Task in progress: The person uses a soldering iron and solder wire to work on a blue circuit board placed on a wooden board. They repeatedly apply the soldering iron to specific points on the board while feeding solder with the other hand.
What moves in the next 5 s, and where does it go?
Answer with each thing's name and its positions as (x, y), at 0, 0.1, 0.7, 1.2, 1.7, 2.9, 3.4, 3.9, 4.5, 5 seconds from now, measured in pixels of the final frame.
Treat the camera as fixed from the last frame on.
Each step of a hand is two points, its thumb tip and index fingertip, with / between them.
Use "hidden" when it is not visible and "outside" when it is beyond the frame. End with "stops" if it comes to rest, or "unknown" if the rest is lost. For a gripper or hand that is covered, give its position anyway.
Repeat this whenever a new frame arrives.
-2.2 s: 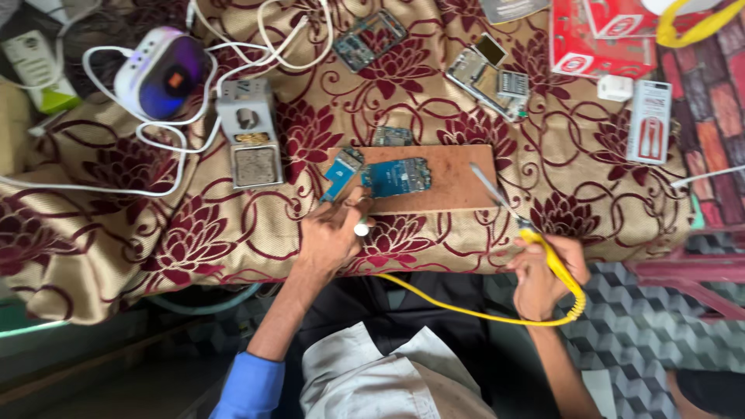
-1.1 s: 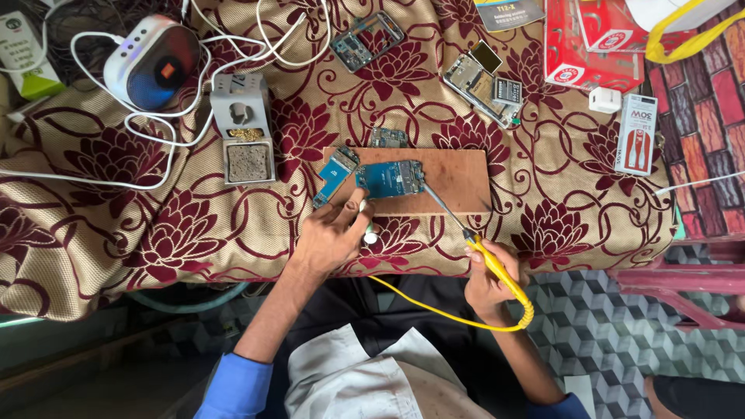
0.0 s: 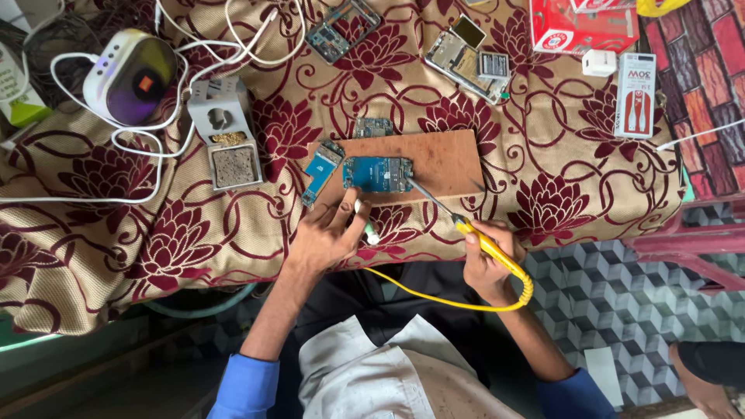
yellow soldering iron: (466, 228) (464, 228) (450, 226) (465, 223) (475, 218) (471, 222) (471, 220) (470, 216) (464, 225) (473, 227)
green screwdriver with white cap: (368, 227) (367, 227) (373, 231) (371, 231) (368, 230) (368, 240) (354, 235) (342, 227) (340, 233) (344, 169)
left hand: (352, 214)/(358, 202) (353, 215)/(359, 202) (355, 227)/(364, 210) (353, 226)/(363, 211) (355, 231)/(365, 208) (354, 235)/(364, 215) (352, 225)/(354, 208) (344, 223)/(349, 207) (337, 246)/(350, 219) (337, 184)/(345, 162)
right hand: (471, 231)/(480, 226) (469, 232)/(479, 227) (444, 238)/(457, 226) (473, 237)/(481, 219) (487, 227)/(487, 214) (480, 227)/(482, 216) (478, 225)/(480, 215) (478, 223)/(481, 212) (463, 232)/(475, 222) (481, 237)/(486, 228)

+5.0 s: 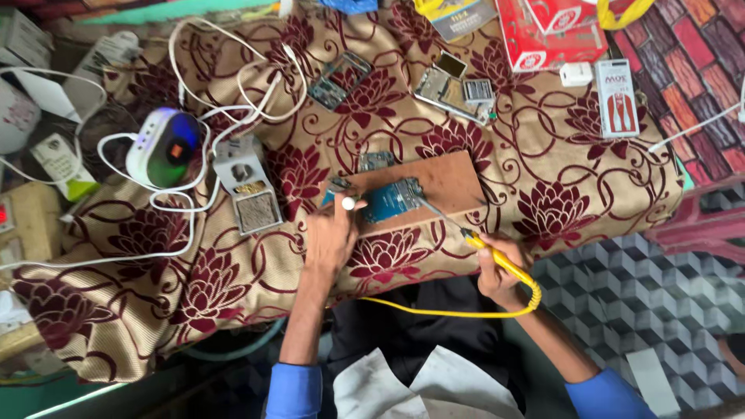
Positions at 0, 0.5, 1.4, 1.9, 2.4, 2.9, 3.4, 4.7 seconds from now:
yellow soldering iron: (476, 242) (454, 206) (512, 231) (488, 211) (498, 211) (488, 217) stops
large blue circuit board: (390, 200) (418, 201) (411, 199) (386, 207) stops
green screwdriver with white cap: (350, 203) (412, 238) (385, 227) (358, 250) (360, 258) (362, 259) (365, 260) (368, 267)
left hand: (346, 216)/(351, 196) (402, 250)/(409, 222) (384, 226)/(386, 210) (349, 244)/(354, 221) (358, 256)/(361, 239) (362, 257)/(365, 242) (364, 258)/(365, 244) (373, 262)/(369, 246)
right hand: (485, 251)/(488, 242) (462, 209)/(465, 203) (531, 232)/(524, 231) (504, 219)/(497, 205) (522, 207)/(504, 207) (511, 213)/(494, 210) (511, 215)/(493, 210) (509, 217)/(490, 215)

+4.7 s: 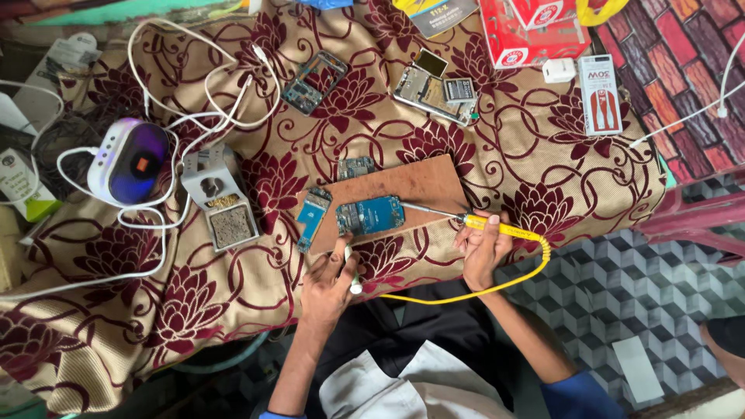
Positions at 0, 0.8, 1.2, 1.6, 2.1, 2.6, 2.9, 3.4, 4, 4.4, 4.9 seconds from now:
right hand: (496, 219)/(477, 217) (494, 217)/(475, 213) (493, 215)/(475, 213) (485, 216)/(471, 208) (482, 219)/(467, 211) (486, 221)/(470, 218) (495, 224)/(476, 231) (480, 218)/(463, 220) (483, 218)/(466, 225) stops

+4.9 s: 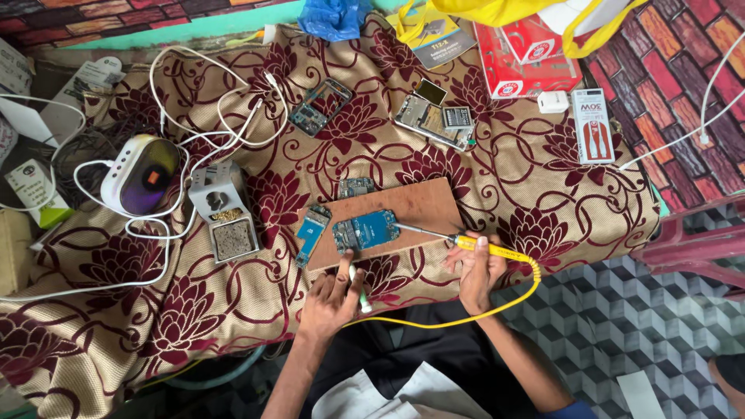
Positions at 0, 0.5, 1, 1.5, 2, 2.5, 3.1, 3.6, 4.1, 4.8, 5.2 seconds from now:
yellow soldering iron: (466, 242) (462, 245) (463, 244) (462, 244) (457, 244) (432, 238) (429, 194) (426, 271) (435, 273) (444, 275) (463, 292)
right hand: (484, 241)/(469, 236) (481, 241)/(466, 238) (478, 241)/(467, 239) (479, 240)/(467, 240) (470, 238)/(464, 241) (436, 235)/(442, 244) (403, 197)/(421, 199) (428, 271)/(440, 277) (438, 275)/(448, 281) (450, 279)/(455, 282) (466, 301)/(474, 292)

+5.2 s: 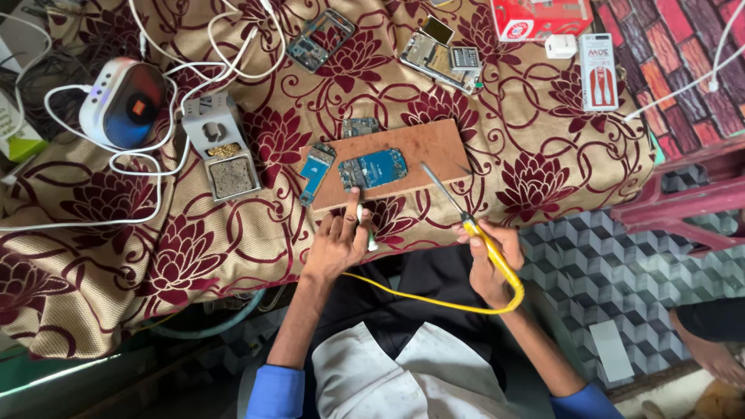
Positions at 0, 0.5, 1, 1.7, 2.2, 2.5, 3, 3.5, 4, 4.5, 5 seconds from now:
yellow soldering iron: (471, 228) (447, 204) (478, 179) (480, 180) (481, 178) (476, 178) (460, 181) (464, 188) (480, 184) (467, 187) (470, 189)
green screwdriver with white cap: (368, 233) (367, 234) (340, 226) (323, 206) (329, 204) (323, 194) (335, 203) (334, 206) (327, 215) (352, 233) (349, 236)
left hand: (361, 219)/(358, 207) (363, 220)/(358, 211) (337, 226)/(336, 223) (319, 215)/(326, 199) (326, 213)/(330, 198) (323, 202)/(324, 192) (329, 207)/(335, 196) (331, 207)/(333, 198) (326, 214)/(330, 201) (354, 222)/(352, 209) (352, 228)/(353, 212)
right hand: (475, 237)/(482, 228) (451, 211)/(453, 195) (498, 180)/(481, 172) (503, 178)/(485, 174) (504, 175)/(484, 173) (494, 176)/(480, 172) (471, 178)/(465, 179) (479, 184)/(472, 190) (496, 179)/(484, 181) (477, 187)/(471, 180) (483, 187)/(476, 183)

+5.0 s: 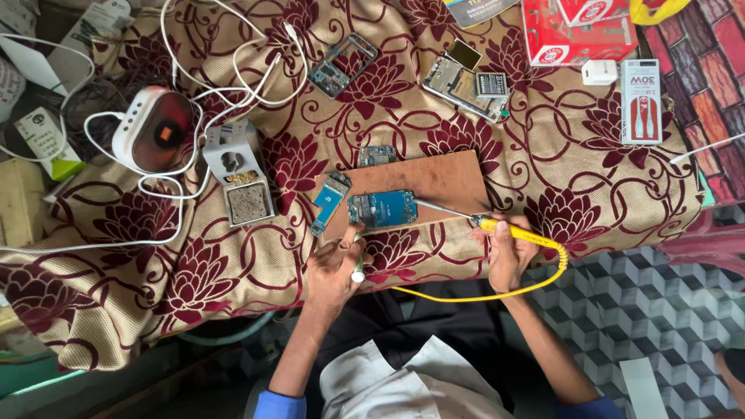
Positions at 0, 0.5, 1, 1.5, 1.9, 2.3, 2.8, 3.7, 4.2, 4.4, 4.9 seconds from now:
right hand: (503, 224)/(496, 218) (502, 223)/(494, 217) (505, 223)/(496, 216) (503, 223)/(495, 217) (502, 227)/(495, 217) (486, 229)/(485, 215) (507, 224)/(495, 220) (499, 225)/(479, 229) (499, 224)/(480, 229) (501, 225)/(489, 218) (500, 222)/(483, 224)

